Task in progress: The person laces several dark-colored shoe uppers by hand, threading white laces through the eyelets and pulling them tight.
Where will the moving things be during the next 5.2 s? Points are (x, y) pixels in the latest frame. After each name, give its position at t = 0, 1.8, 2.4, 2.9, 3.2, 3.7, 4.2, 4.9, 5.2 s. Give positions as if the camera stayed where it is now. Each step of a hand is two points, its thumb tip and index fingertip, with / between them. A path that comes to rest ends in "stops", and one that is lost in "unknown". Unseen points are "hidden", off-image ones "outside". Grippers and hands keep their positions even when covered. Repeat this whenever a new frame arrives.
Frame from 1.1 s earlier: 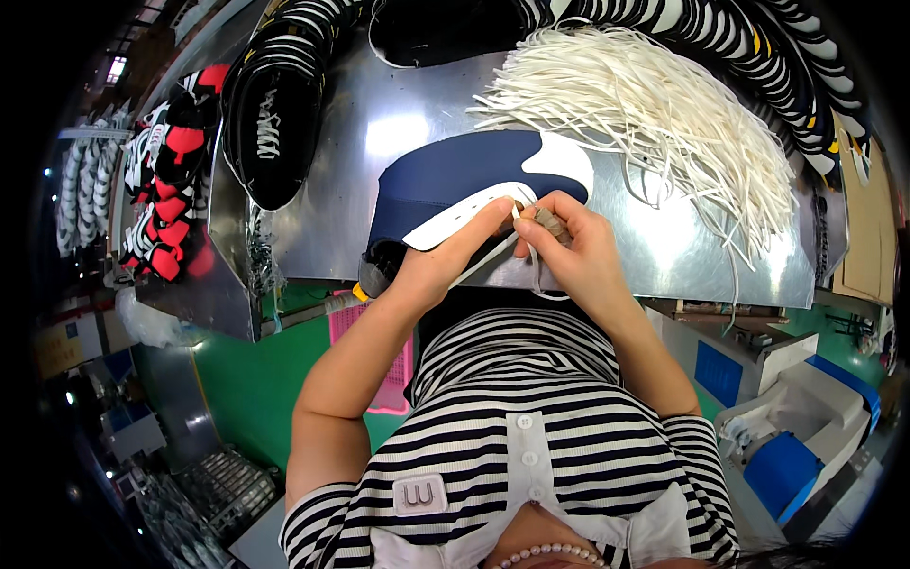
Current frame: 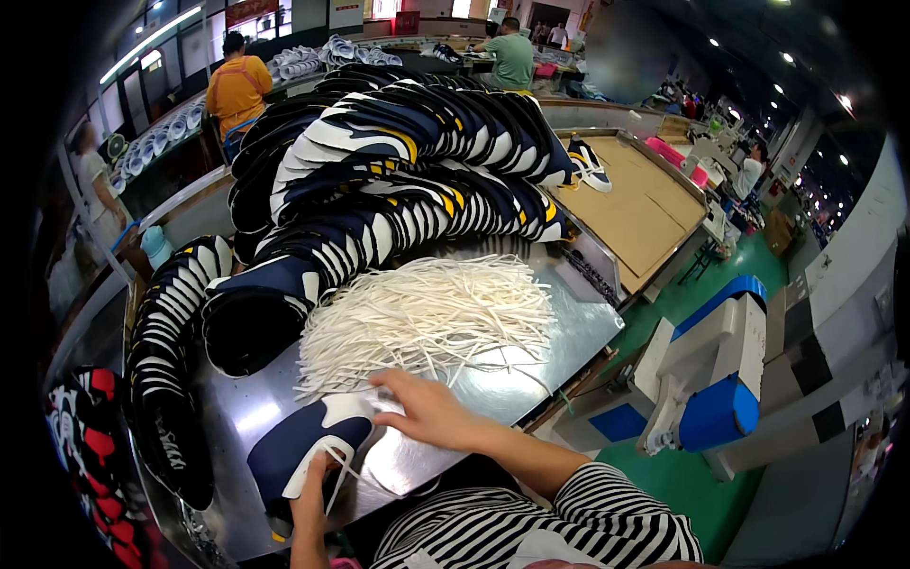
navy and white shoe upper: (306, 448) (317, 445) (324, 440) (325, 443) (329, 448) (319, 451) (321, 448) (329, 441) (343, 445)
white shoelace: (338, 481) (357, 439) (369, 436) (372, 439) (380, 447) (375, 472) (382, 476) (358, 471) (278, 486)
small lacing hook tool: hidden (375, 431) (399, 446) (401, 446) (395, 449) (435, 393) (391, 403) (403, 404) (421, 395)
left hand: (319, 453)/(332, 451) (352, 459)/(344, 454) (368, 451)/(351, 453) (372, 455)/(356, 451) (372, 465)/(364, 451) (355, 483)/(353, 471) (359, 460)/(368, 466) (285, 463)/(281, 459) (174, 516)/(173, 516)
right hand: (370, 420)/(367, 394) (358, 446)/(358, 435) (386, 453)/(390, 446) (388, 451)/(392, 444) (390, 456)/(394, 446) (410, 423)/(412, 397) (366, 432)/(369, 396) (378, 420)/(384, 400) (395, 407)/(400, 391)

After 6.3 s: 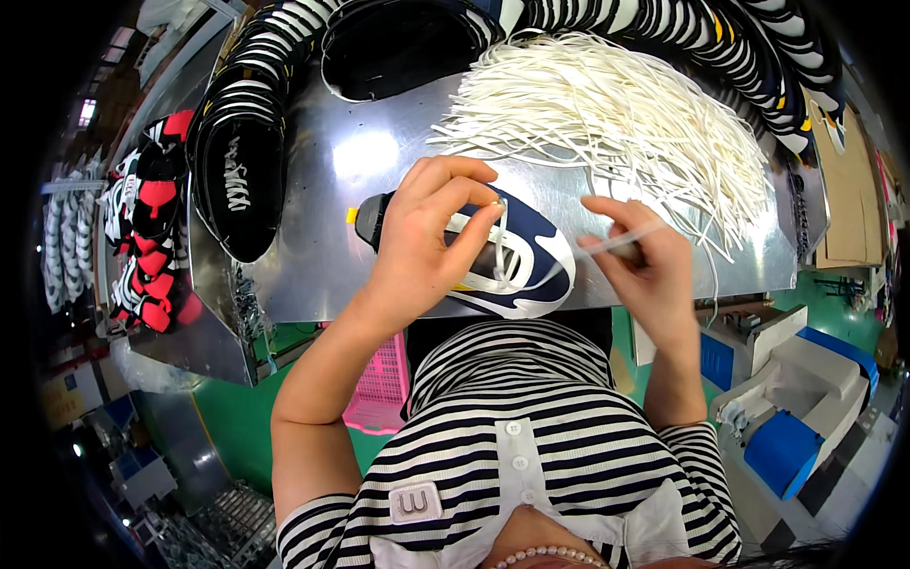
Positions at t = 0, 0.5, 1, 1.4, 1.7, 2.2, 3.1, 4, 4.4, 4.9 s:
navy and white shoe upper: (491, 249) (462, 242) (484, 240) (489, 238) (482, 241) (486, 240) (482, 223) (483, 232) (488, 230) (478, 227)
white shoelace: (533, 270) (516, 286) (534, 280) (532, 283) (531, 283) (532, 290) (526, 273) (528, 276) (520, 258) (508, 273)
small lacing hook tool: (626, 249) (549, 255) (559, 264) (551, 271) (550, 268) (563, 277) (540, 198) (554, 184) (531, 286) (533, 283)
left hand: (489, 211)/(487, 203) (455, 262)/(447, 254) (511, 247)/(505, 254) (512, 261)/(508, 245) (514, 261)/(509, 244) (514, 262)/(505, 247) (514, 248)/(505, 221) (490, 284)/(483, 271) (493, 275)/(475, 259) (490, 284)/(476, 272)
right hand: (577, 264)/(578, 212) (524, 247)/(517, 241) (527, 266)/(539, 233) (526, 276)/(538, 247) (527, 272)/(538, 246) (548, 278)/(550, 270) (537, 198)/(535, 187) (550, 198)/(549, 178) (529, 293)/(534, 281) (530, 286)/(537, 265)

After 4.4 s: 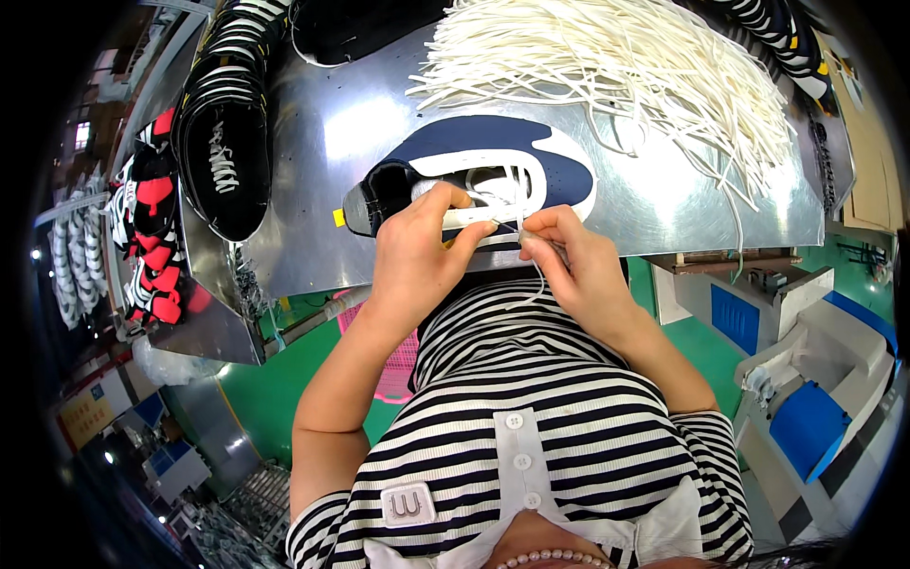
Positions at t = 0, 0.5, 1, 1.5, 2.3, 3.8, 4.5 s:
navy and white shoe upper: (476, 178) (465, 176) (455, 191) (451, 197) (446, 176) (446, 151) (440, 143)
white shoelace: (515, 206) (502, 223) (504, 248) (497, 225) (490, 225) (495, 177) (491, 142)
small lacing hook tool: (529, 236) (531, 233) (503, 209) (512, 168) (494, 193) (564, 244) (527, 155)
left hand: (486, 227)/(464, 210) (484, 237)/(466, 224) (491, 253)/(476, 248) (489, 243)/(443, 184) (469, 213)/(453, 180) (468, 195)/(461, 168) (490, 185)/(468, 167)
right hand: (527, 244)/(532, 231) (527, 236)/(534, 213) (498, 223)/(495, 206) (481, 181)/(477, 172) (489, 208)/(497, 190) (521, 249)/(517, 239) (499, 150)/(504, 132)

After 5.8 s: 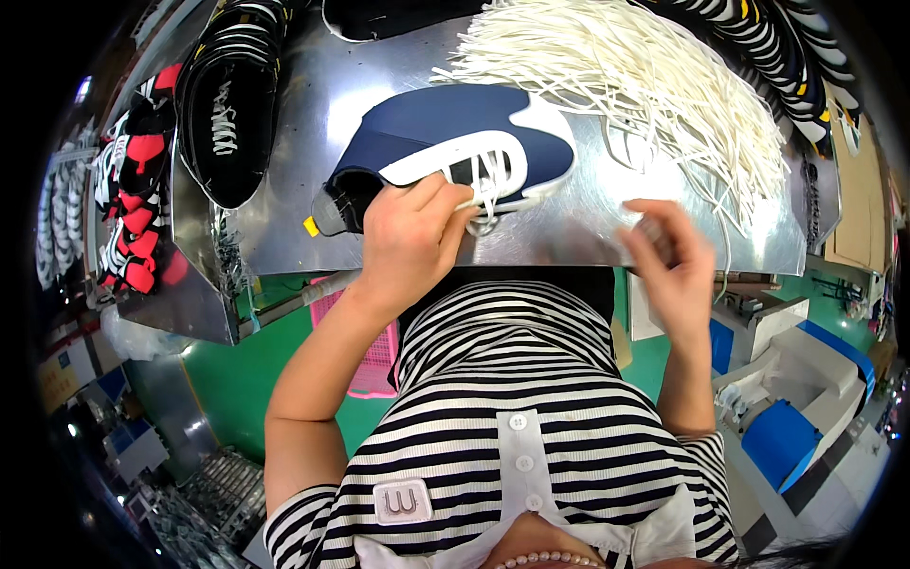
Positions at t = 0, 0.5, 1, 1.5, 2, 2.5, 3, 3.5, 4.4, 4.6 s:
navy and white shoe upper: (448, 154) (447, 174) (466, 182) (464, 187) (450, 192) (454, 182) (458, 190) (461, 187) (475, 177) (466, 179)
white shoelace: (486, 192) (497, 228) (511, 214) (489, 202) (498, 210) (496, 214) (486, 203) (488, 201) (499, 198) (495, 194)
small lacing hook tool: (654, 236) (502, 186) (541, 132) (543, 182) (514, 162) (519, 188) (539, 163) (530, 164) (567, 258) (550, 247)
left hand: (473, 212)/(470, 200) (483, 232)/(481, 221) (486, 240)/(487, 226) (471, 220)/(456, 173) (483, 195)/(449, 160) (474, 197)/(454, 163) (467, 190)/(454, 155) (473, 196)/(455, 150) (467, 227)/(454, 167) (464, 234)/(457, 202)
right hand: (613, 229)/(616, 200) (495, 205)/(490, 186) (527, 133)/(522, 109) (513, 200)/(512, 177) (489, 171)/(491, 155) (502, 197)/(513, 183) (523, 180)/(530, 161) (509, 167)/(510, 151) (530, 254)/(520, 237) (519, 264)/(508, 242)

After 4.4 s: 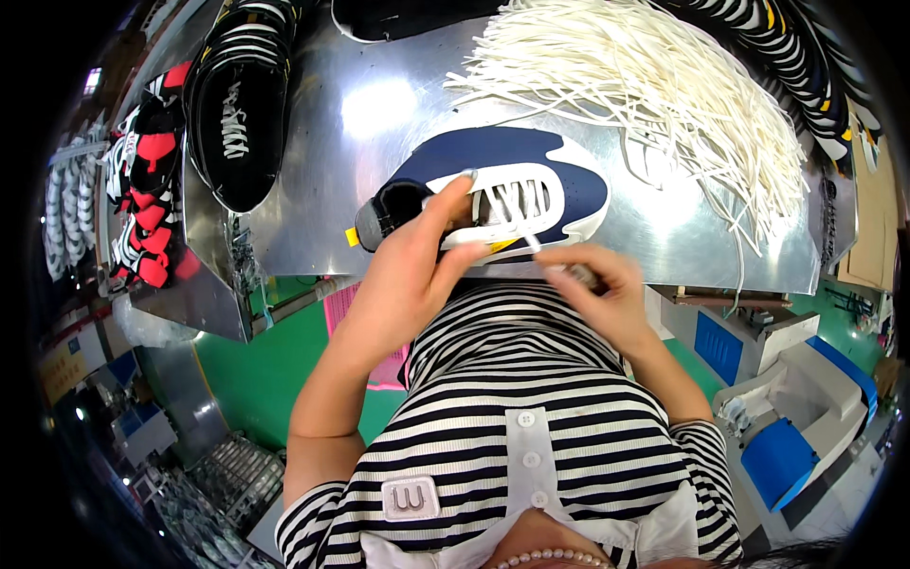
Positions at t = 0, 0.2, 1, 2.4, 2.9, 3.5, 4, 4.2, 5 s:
navy and white shoe upper: (491, 192) (482, 192) (479, 174) (490, 227) (387, 210) (263, 138) hidden hidden hidden
white shoelace: (515, 211) (510, 209) (508, 188) (522, 236) (454, 200) (258, 139) hidden hidden hidden
small lacing hook tool: (580, 275) (564, 266) (542, 214) (592, 157) (492, 135) (532, 153) stops
nested stack of laced shoe uppers: (242, 71) (242, 71) (242, 71) (242, 71) (242, 71) (246, 31) (270, 14) (269, 16) (151, 374)
left hand: (481, 243)/(469, 180) (478, 248)/(471, 215) (498, 234)/(480, 211) (435, 285)/(409, 267) (378, 242)/(389, 200) (299, 53)/(246, 70) (260, 60)/(256, 68) (269, 58)/(261, 63) (222, 421)/(218, 414)
right hand: (543, 270)/(534, 251) (532, 281)/(522, 258) (507, 209)/(515, 201) (581, 162)/(580, 146) (493, 136)/(493, 126) outside outside outside (144, 247)/(111, 215)

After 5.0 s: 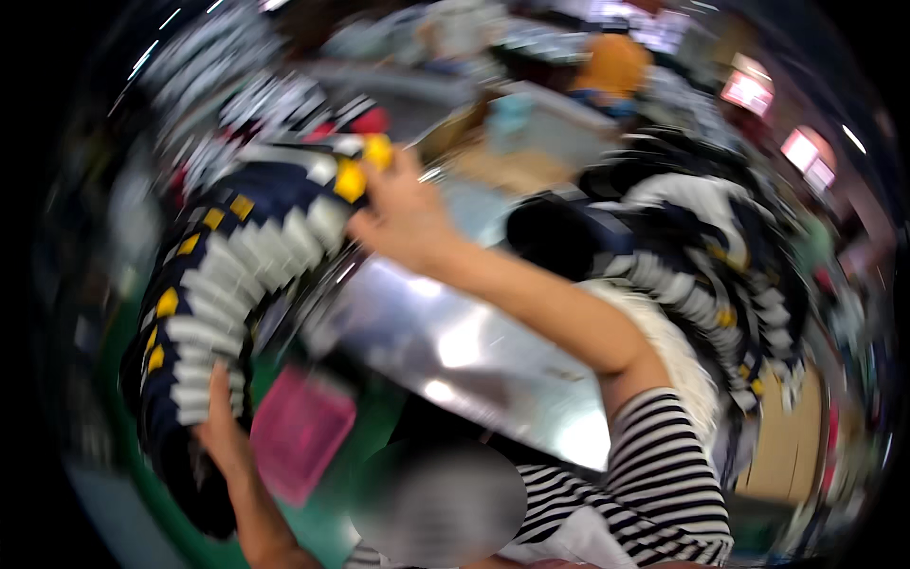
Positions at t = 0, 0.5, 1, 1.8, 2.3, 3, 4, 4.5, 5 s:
small lacing hook tool: (564, 378) (564, 378) (564, 378) (564, 378) (588, 382) (621, 387) (699, 270) hidden hidden
nested stack of laced shoe uppers: (220, 270) (274, 477) (294, 457) (309, 442) stops
navy and white shoe upper: hidden hidden hidden (558, 244) (558, 244) (547, 238) (510, 357) (527, 364) (499, 391)
white shoelace: hidden hidden hidden hidden hidden hidden (659, 295) (675, 407) (672, 511)
left hand: (222, 375)/(218, 367) (258, 495)/(253, 497) (282, 468)/(278, 471) (371, 426)/(373, 422) (572, 292)/(563, 270) (597, 265)/(586, 241) (448, 319)/(474, 321) (491, 339)/(490, 312) (500, 356)/(512, 334)
right hand: (361, 223)/(364, 172) (298, 428)/(293, 402) (328, 426)/(308, 406) (420, 447)/(406, 429) (542, 392)/(547, 374) (605, 381)/(610, 373) (680, 254)/(676, 253) unknown

